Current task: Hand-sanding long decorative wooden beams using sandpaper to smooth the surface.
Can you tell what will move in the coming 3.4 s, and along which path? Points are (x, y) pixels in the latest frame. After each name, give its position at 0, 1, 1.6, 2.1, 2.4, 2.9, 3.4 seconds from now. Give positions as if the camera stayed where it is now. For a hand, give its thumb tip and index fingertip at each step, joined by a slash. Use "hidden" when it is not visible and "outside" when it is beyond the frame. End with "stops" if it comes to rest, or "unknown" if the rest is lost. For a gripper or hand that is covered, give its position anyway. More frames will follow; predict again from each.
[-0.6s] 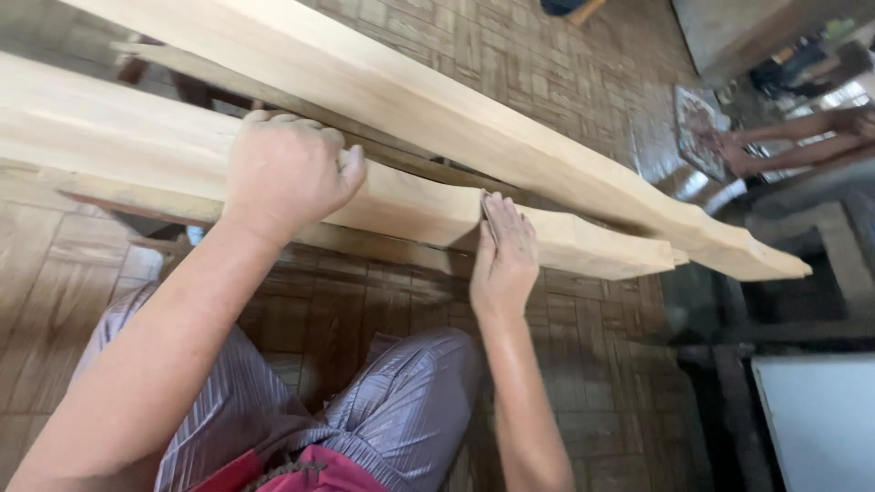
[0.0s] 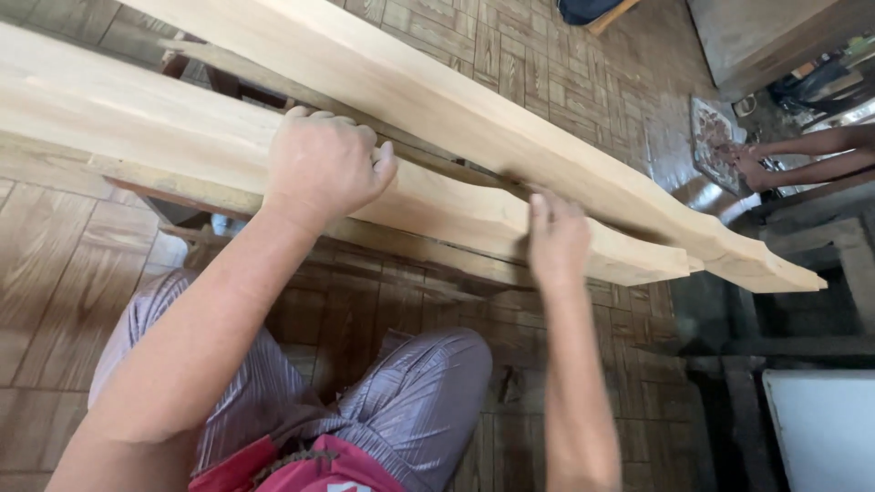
reddish folded sandpaper: hidden hidden (441, 176) (491, 156) (450, 169) (429, 148) (315, 116)
left hand: (385, 149)/(358, 151) (402, 143)/(367, 145) (432, 191)/(432, 156) (426, 197)/(418, 149) (428, 181)/(426, 167) (425, 159)/(411, 170) (312, 137)/(295, 144)
right hand: (540, 194)/(540, 188) (445, 202)/(433, 174) (428, 182)/(422, 159) (494, 156)/(486, 170) (456, 169)/(451, 165) (572, 196)/(570, 216) (579, 216)/(583, 238)

